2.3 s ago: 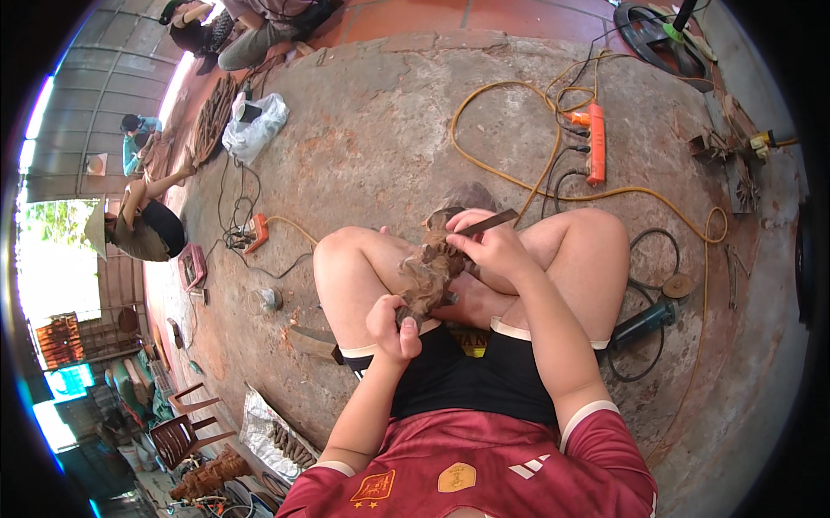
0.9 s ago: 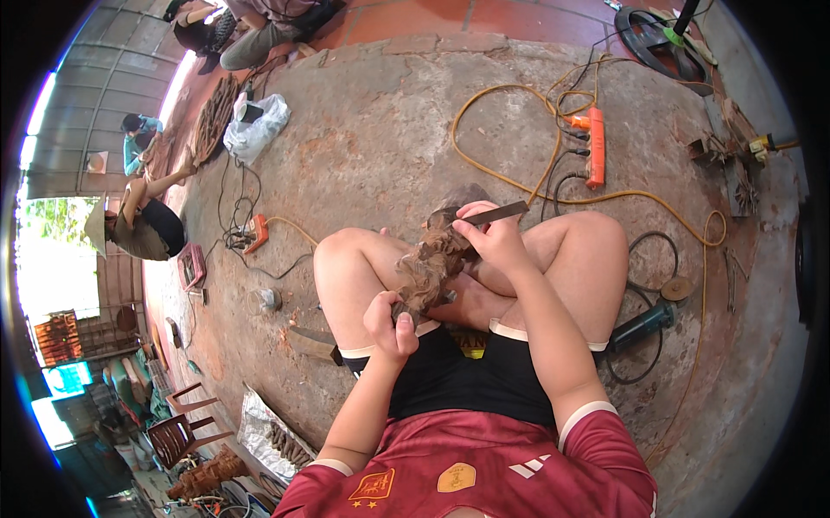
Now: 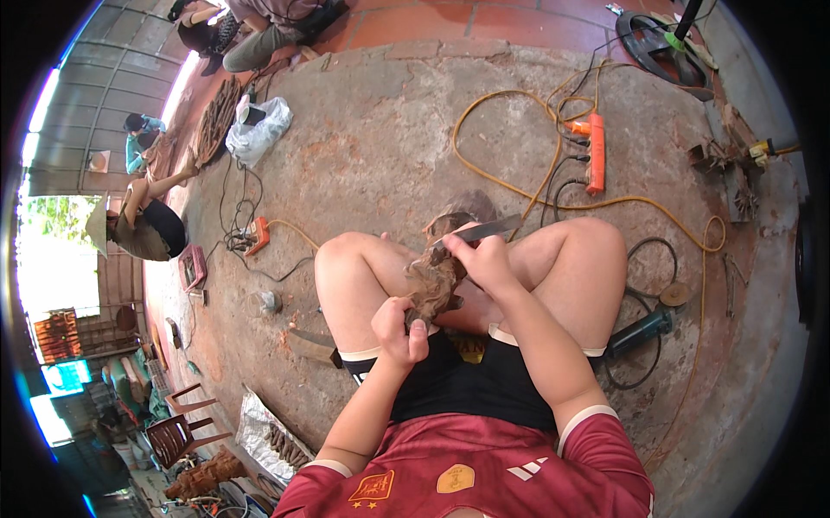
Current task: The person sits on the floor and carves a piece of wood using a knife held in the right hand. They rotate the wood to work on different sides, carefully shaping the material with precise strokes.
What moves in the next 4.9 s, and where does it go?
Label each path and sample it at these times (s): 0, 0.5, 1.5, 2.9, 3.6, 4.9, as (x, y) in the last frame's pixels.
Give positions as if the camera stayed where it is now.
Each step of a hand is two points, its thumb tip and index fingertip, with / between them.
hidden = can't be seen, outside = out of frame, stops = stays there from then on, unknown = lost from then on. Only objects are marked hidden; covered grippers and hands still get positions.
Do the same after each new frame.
flat steel carving knife: (481, 232) (487, 228) (478, 252) (473, 264) (479, 252) (475, 253)
left hand: (420, 321)/(411, 305) (432, 325)/(422, 311) (429, 318)/(420, 305) (434, 319)/(424, 306) (429, 318)/(418, 307) (409, 301)/(401, 288)
right hand: (447, 238)/(451, 240) (454, 237)/(457, 237) (445, 273)/(454, 265) (441, 275)/(448, 266) (444, 270)/(449, 260) (438, 272)/(451, 271)

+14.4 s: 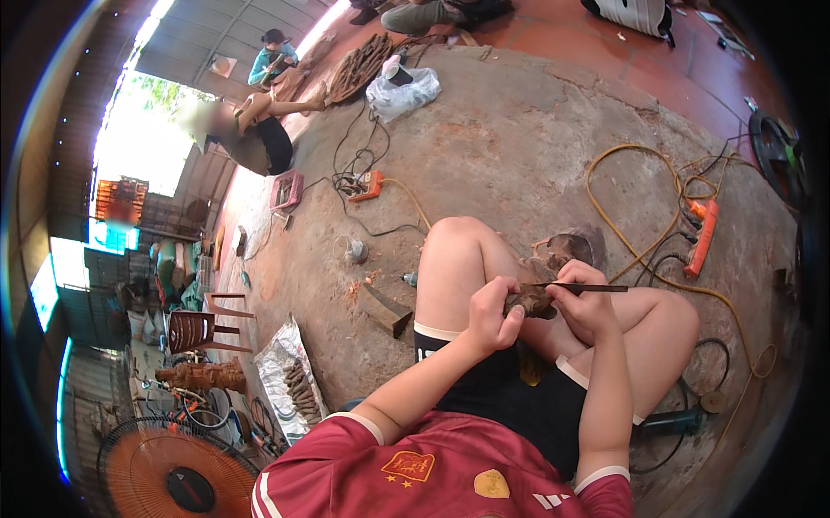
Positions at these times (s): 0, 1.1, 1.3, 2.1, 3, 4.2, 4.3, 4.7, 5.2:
gnarled brown wood piece: (546, 275) (540, 277) (541, 276) (541, 277) (543, 275) (546, 274) (547, 272) (555, 259) (560, 254)
flat steel carving knife: (580, 287) (568, 296) (567, 297) (568, 296) (560, 299) (567, 295) (580, 288) (611, 257) (606, 251)
left hand: (519, 306)/(515, 289) (507, 308)/(503, 289) (510, 307)/(506, 290) (508, 305)/(503, 288) (509, 310)/(503, 291) (510, 308)/(504, 289) (511, 307)/(504, 288) (511, 273)/(509, 257) (510, 264)/(507, 248)
right hand: (547, 294)/(560, 294) (537, 299)/(549, 296) (537, 297)/(549, 294) (537, 299)/(549, 297) (530, 299)/(545, 301) (535, 295)/(547, 298) (544, 287)/(554, 289) (583, 268)/(591, 253) (590, 265)/(610, 235)

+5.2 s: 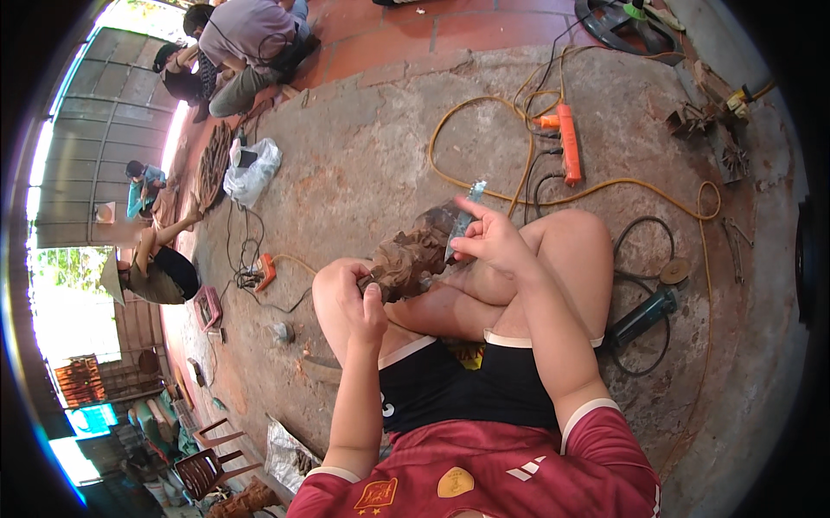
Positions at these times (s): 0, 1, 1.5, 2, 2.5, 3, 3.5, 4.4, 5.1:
gnarled brown wood piece: (418, 251) (424, 266) (423, 260) (424, 259) (424, 260) (425, 260) (424, 260) (426, 261) (420, 267)
flat steel carving knife: (464, 220) (438, 257) (444, 263) (441, 266) (443, 272) (446, 264) (443, 256) (455, 257) (462, 262)
left hand: (373, 288)/(366, 275) (404, 312)/(390, 297) (394, 301)/(387, 292) (395, 303)/(387, 294) (397, 307)/(390, 299) (390, 303)/(384, 294) (392, 307)/(386, 299) (407, 305)/(398, 296) (397, 305)/(390, 296)
right hand: (452, 243)/(464, 203) (430, 258)/(437, 259) (415, 273)/(424, 271) (414, 275)/(426, 274) (415, 281)/(425, 280) (415, 273)/(430, 277) (418, 266)/(430, 270) stops

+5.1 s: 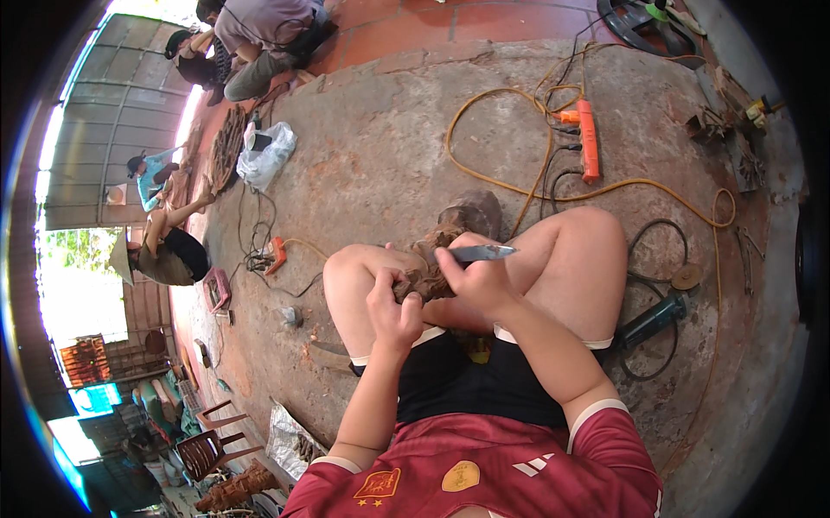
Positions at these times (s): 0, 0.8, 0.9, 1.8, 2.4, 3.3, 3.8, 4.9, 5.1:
gnarled brown wood piece: (434, 256) (430, 258) (430, 257) (426, 257) stops
flat steel carving knife: (477, 254) (474, 240) (463, 253) (481, 240) (449, 243) (481, 206) (464, 224) (477, 208) (465, 219)
left hand: (409, 294)/(403, 285) (400, 296)/(395, 288) (401, 297)/(397, 289) (390, 292)/(387, 285) (370, 294)/(373, 289) (374, 301)/(375, 296) stops
right hand: (437, 254)/(451, 259) (441, 255)/(456, 259) (441, 262)/(456, 264) (447, 261)/(456, 258) (431, 251)/(439, 255) (452, 222)/(457, 219) (444, 232)/(456, 236) (450, 218)/(459, 216) (449, 224)/(456, 221)

